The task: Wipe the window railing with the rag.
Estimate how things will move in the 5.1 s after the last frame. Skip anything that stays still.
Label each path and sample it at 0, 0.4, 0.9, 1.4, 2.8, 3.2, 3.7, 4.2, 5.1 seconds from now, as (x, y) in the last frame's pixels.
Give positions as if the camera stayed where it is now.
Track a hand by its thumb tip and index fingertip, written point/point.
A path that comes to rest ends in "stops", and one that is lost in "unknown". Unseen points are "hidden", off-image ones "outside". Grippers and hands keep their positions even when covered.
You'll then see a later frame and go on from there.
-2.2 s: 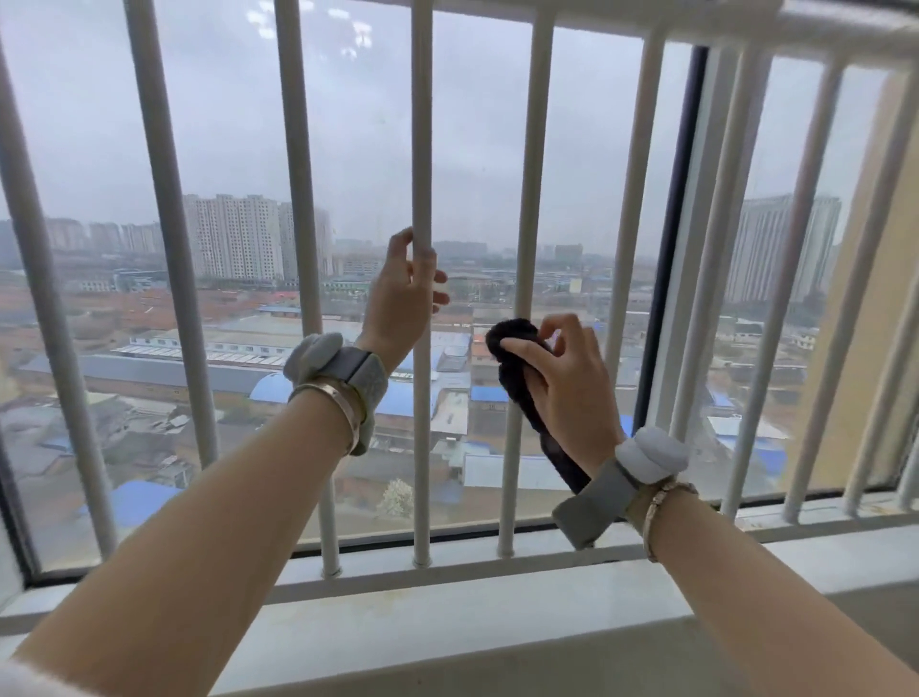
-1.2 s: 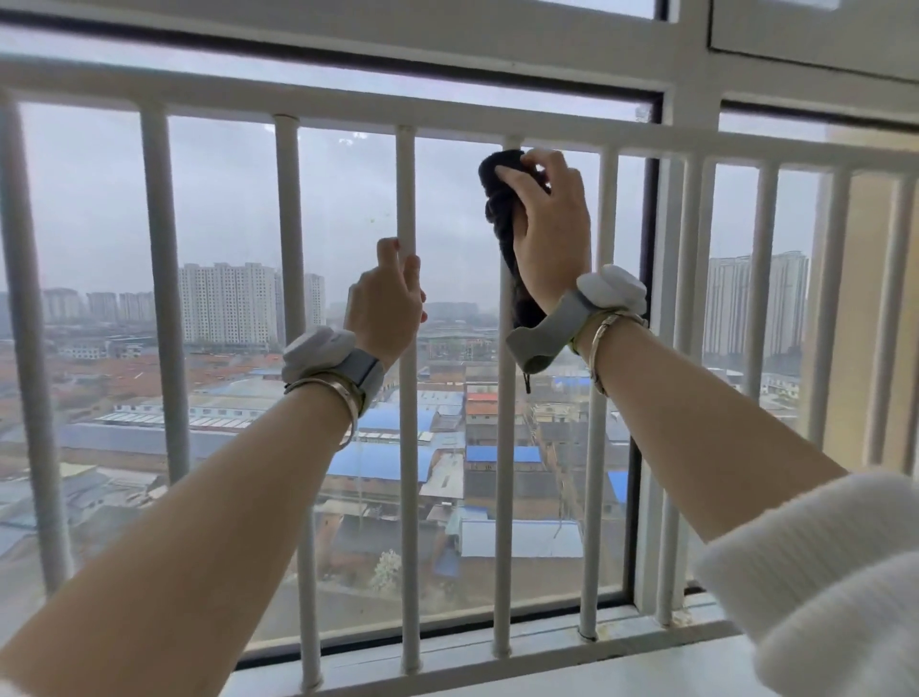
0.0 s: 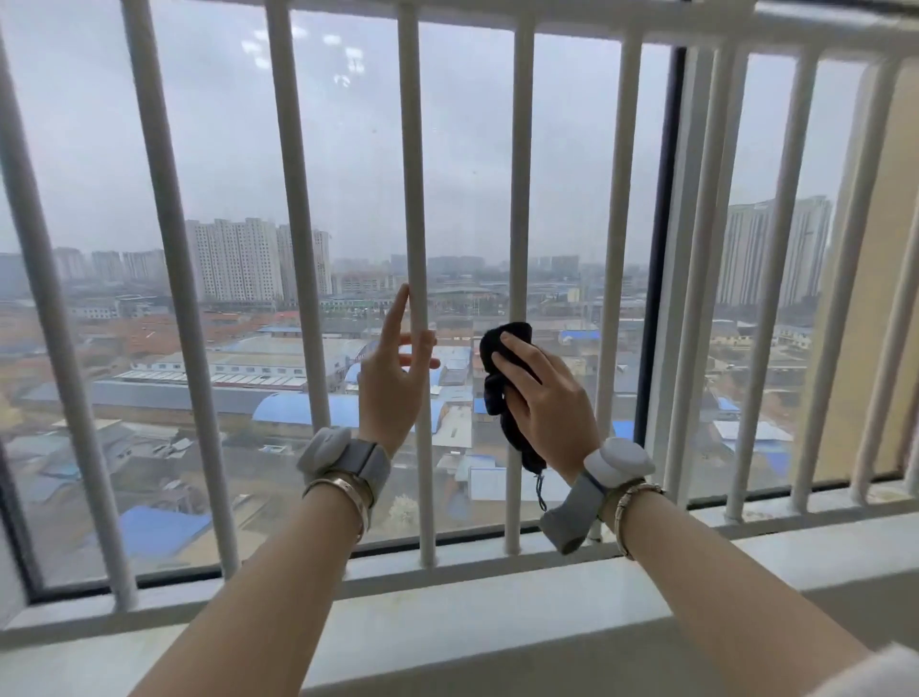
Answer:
black rag: (503, 381) (501, 501) (554, 547) (537, 557) (580, 574) (640, 560) (571, 545) (611, 614) (596, 482)
left hand: (429, 328)/(402, 279) (439, 459)/(432, 443) (432, 505)/(423, 451) (517, 500)/(506, 471) (515, 507)/(519, 525) (513, 509)/(517, 526) (516, 510)/(517, 524) (516, 510)/(514, 523) (516, 494)/(514, 467)
right hand: (510, 377)/(496, 352) (511, 507)/(493, 485) (559, 524)/(553, 495) (549, 588)/(537, 541) (585, 556)/(599, 553) (649, 558)/(647, 532) (583, 543)/(575, 517) (614, 547)/(600, 534) (601, 462)/(589, 443)

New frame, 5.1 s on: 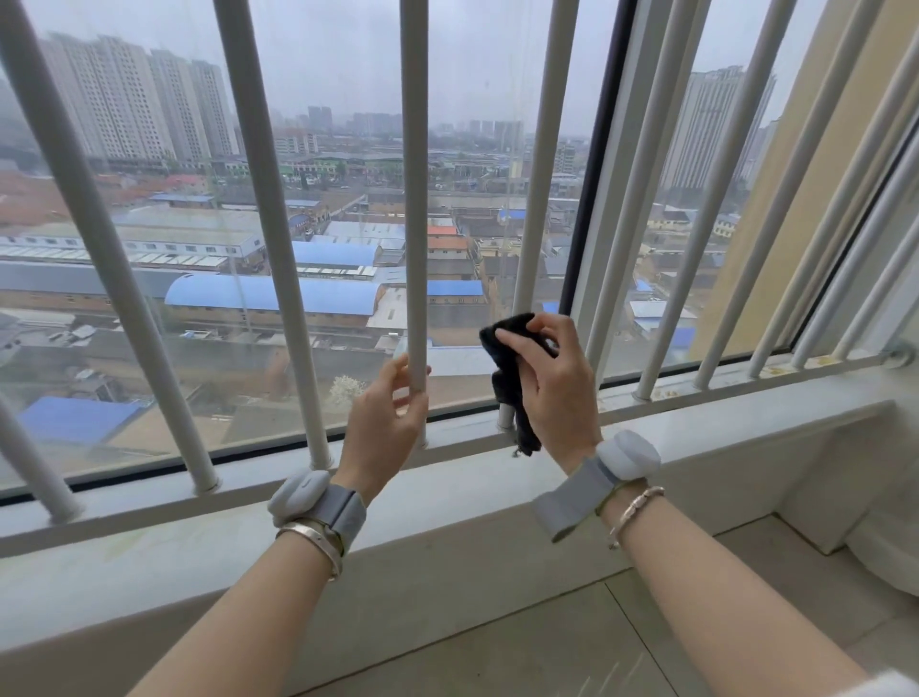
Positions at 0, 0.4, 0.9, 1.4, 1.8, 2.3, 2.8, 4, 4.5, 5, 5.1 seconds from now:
black rag: (513, 371) (532, 219) (560, 1) outside outside (540, 103) outside (617, 222) (593, 398) (637, 401) (604, 400)
left hand: (423, 386)/(422, 357) (427, 127)/(407, 75) (434, 9)/outside (429, 13)/(411, 3) (425, 21)/(412, 5) (433, 3)/(410, 2) outside (541, 227)/(534, 230) (522, 336)/(515, 330) (552, 404)/(560, 378) (563, 403)/(560, 378)
right hand: (519, 349)/(509, 327) (545, 198)/(528, 167) outside outside outside (547, 64)/(554, 35) outside (623, 194)/(623, 180) (589, 392)/(581, 386) (637, 394)/(628, 374) (607, 388)/(600, 369)

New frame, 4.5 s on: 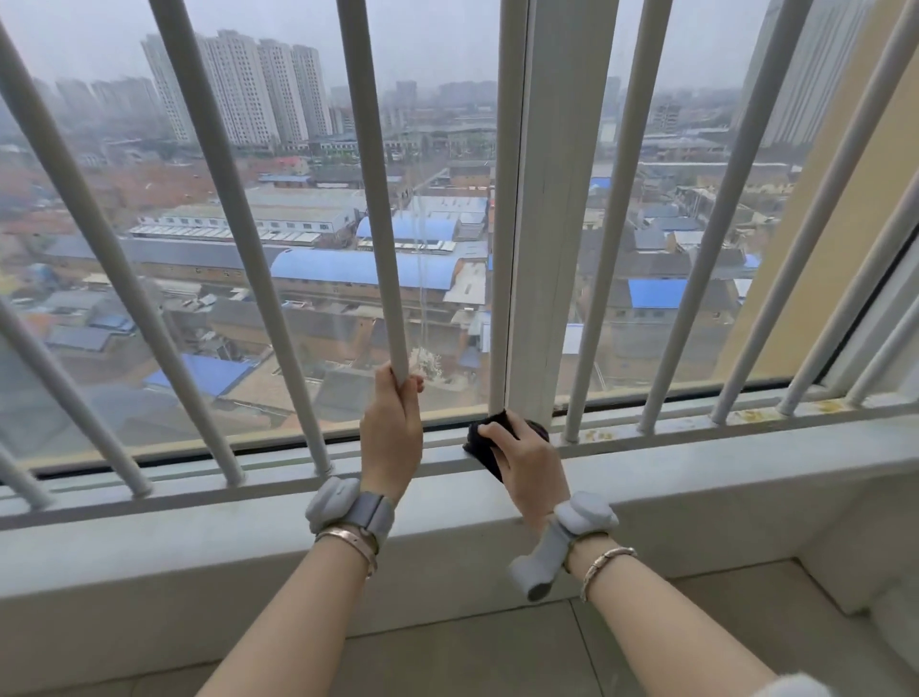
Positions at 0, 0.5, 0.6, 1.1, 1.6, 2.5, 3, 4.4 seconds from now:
black rag: (491, 441) (545, 446) (519, 439) (504, 472) (613, 423) (579, 351) (600, 464) (593, 454)
left hand: (408, 381)/(408, 372) (439, 447)/(449, 422) (461, 444)/(464, 417) (486, 445)/(487, 440) (486, 445)/(486, 441) (486, 445)/(486, 442) (487, 448)/(483, 443) (563, 441)/(559, 424)
right hand: (487, 435)/(482, 428) (548, 438)/(538, 417) (522, 428)/(521, 407) (509, 481)/(509, 443) (626, 402)/(624, 381) (571, 332)/(612, 335) (617, 449)/(610, 433) (601, 473)/(591, 442)

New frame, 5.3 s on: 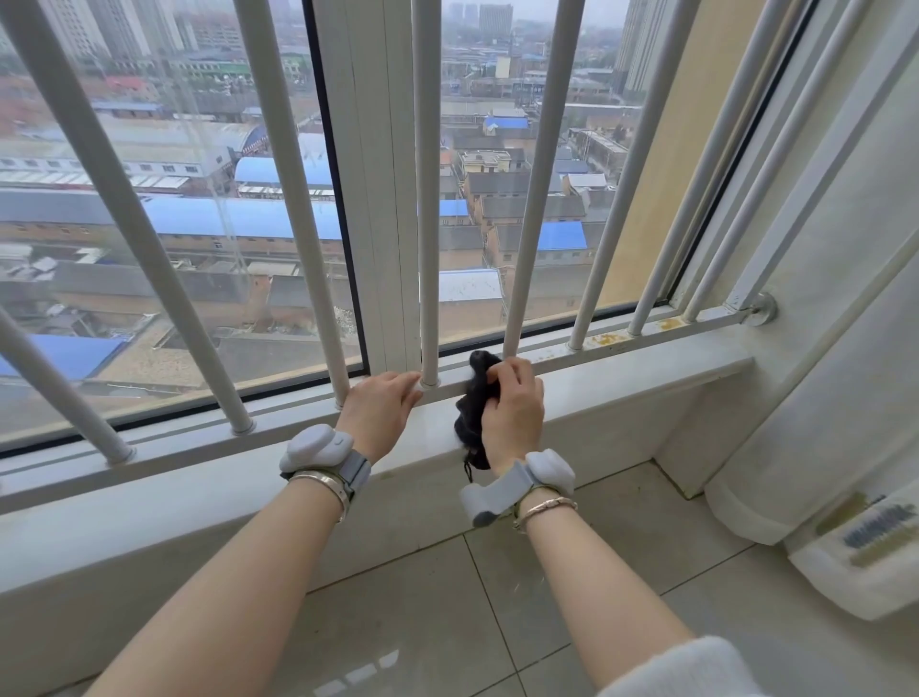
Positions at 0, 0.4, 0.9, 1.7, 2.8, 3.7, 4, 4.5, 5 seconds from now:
black rag: (475, 405) (519, 408) (513, 307) (463, 170) outside (395, 38) (408, 241) (424, 374) (600, 380)
left hand: (419, 382)/(419, 364) (419, 381)/(420, 364) (420, 381)/(420, 363) (276, 40)/outside outside (298, 115)/outside (319, 218)/(254, 113) (341, 306)/(295, 225) (479, 378)/(492, 342)
right hand: (500, 392)/(488, 379) (541, 376)/(528, 377) (518, 293)/(538, 278) (509, 105)/(503, 72) outside (396, 15)/outside (405, 228)/(410, 196) (428, 383)/(417, 356) (593, 357)/(603, 330)

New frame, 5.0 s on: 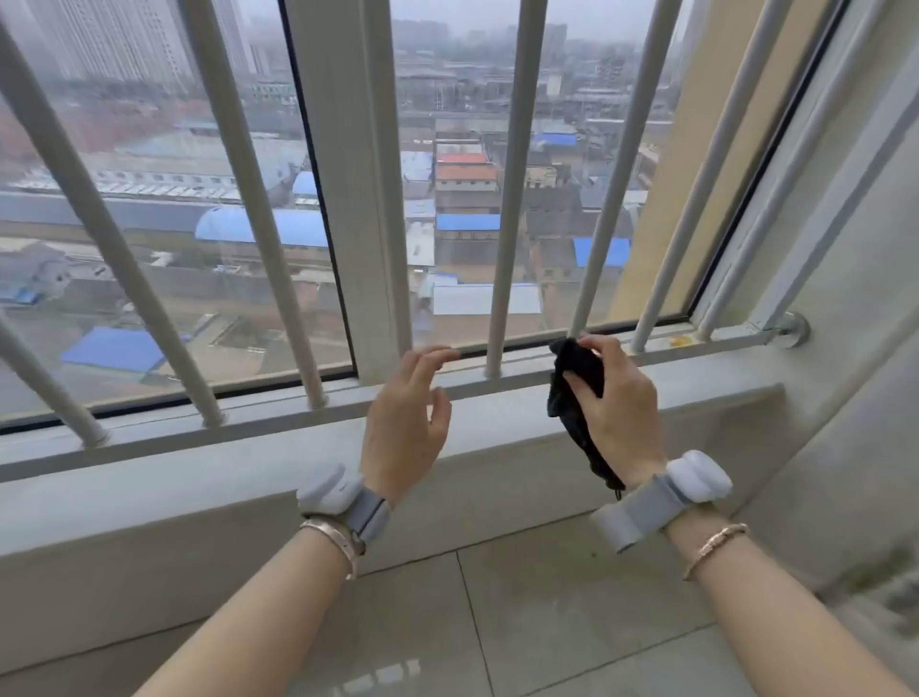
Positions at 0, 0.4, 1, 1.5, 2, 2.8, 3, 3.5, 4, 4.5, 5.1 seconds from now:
black rag: (574, 395) (504, 404) (525, 398) (596, 299) (558, 335) (568, 308) (502, 268) (486, 325) (475, 357) (602, 392) (635, 350)
left hand: (437, 385)/(452, 348) (473, 349)/(475, 326) (496, 348)/(489, 346) (493, 346)/(485, 360) (492, 344)/(485, 356) (484, 357)/(477, 335) (426, 336)/(425, 316) (400, 323)/(377, 292) (396, 323)/(371, 290) (476, 367)/(479, 330) (614, 363)/(612, 343)
right hand: (567, 371)/(580, 341) (500, 361)/(493, 363) (525, 381)/(515, 355) (600, 278)/(612, 263) (560, 327)/(580, 317) (568, 287)/(562, 269) (509, 216)/(506, 198) (479, 279)/(484, 270) (469, 339)/(483, 327) (612, 356)/(622, 335) (662, 352)/(657, 320)

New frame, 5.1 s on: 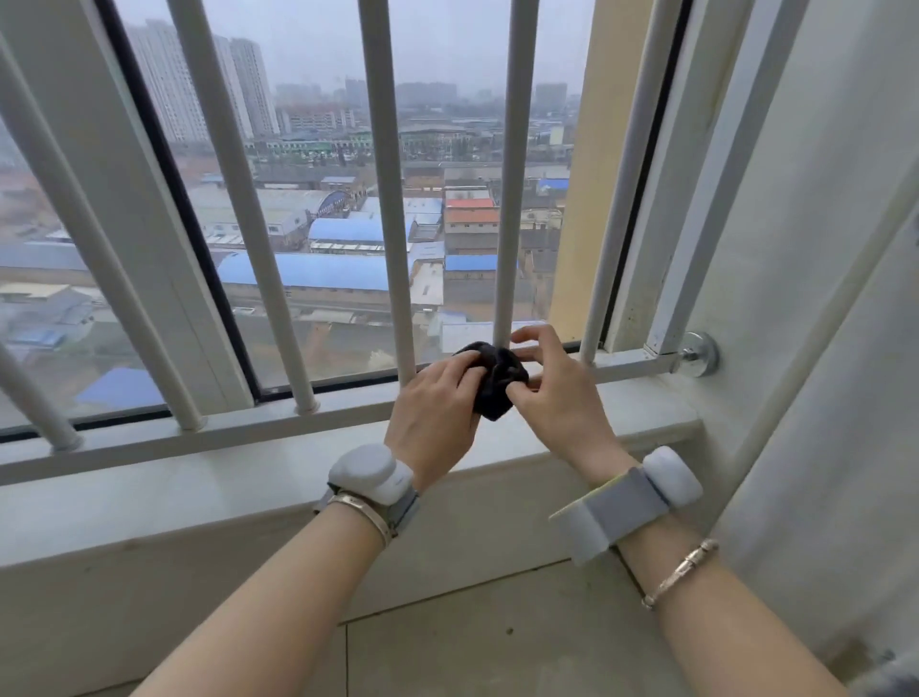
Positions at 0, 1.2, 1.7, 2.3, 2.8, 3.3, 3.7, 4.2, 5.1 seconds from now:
black rag: (492, 378) (493, 378) (562, 364) (551, 385) (546, 383) (519, 334) (516, 302) (508, 373) (569, 333)
left hand: (470, 395)/(474, 370) (494, 386)/(486, 350) (555, 386)/(561, 389) (546, 394)/(556, 378) (550, 333)/(551, 310) (530, 268)/(480, 249) (540, 220)/(489, 210) (508, 379)/(488, 292) (554, 333)/(572, 273)
right hand: (519, 380)/(510, 340) (593, 330)/(595, 315) (596, 317)/(596, 314) (605, 314)/(593, 312) (610, 304)/(598, 302) (613, 302)/(599, 304) (612, 300)/(599, 305) (611, 297)/(600, 304) (638, 309)/(625, 302)

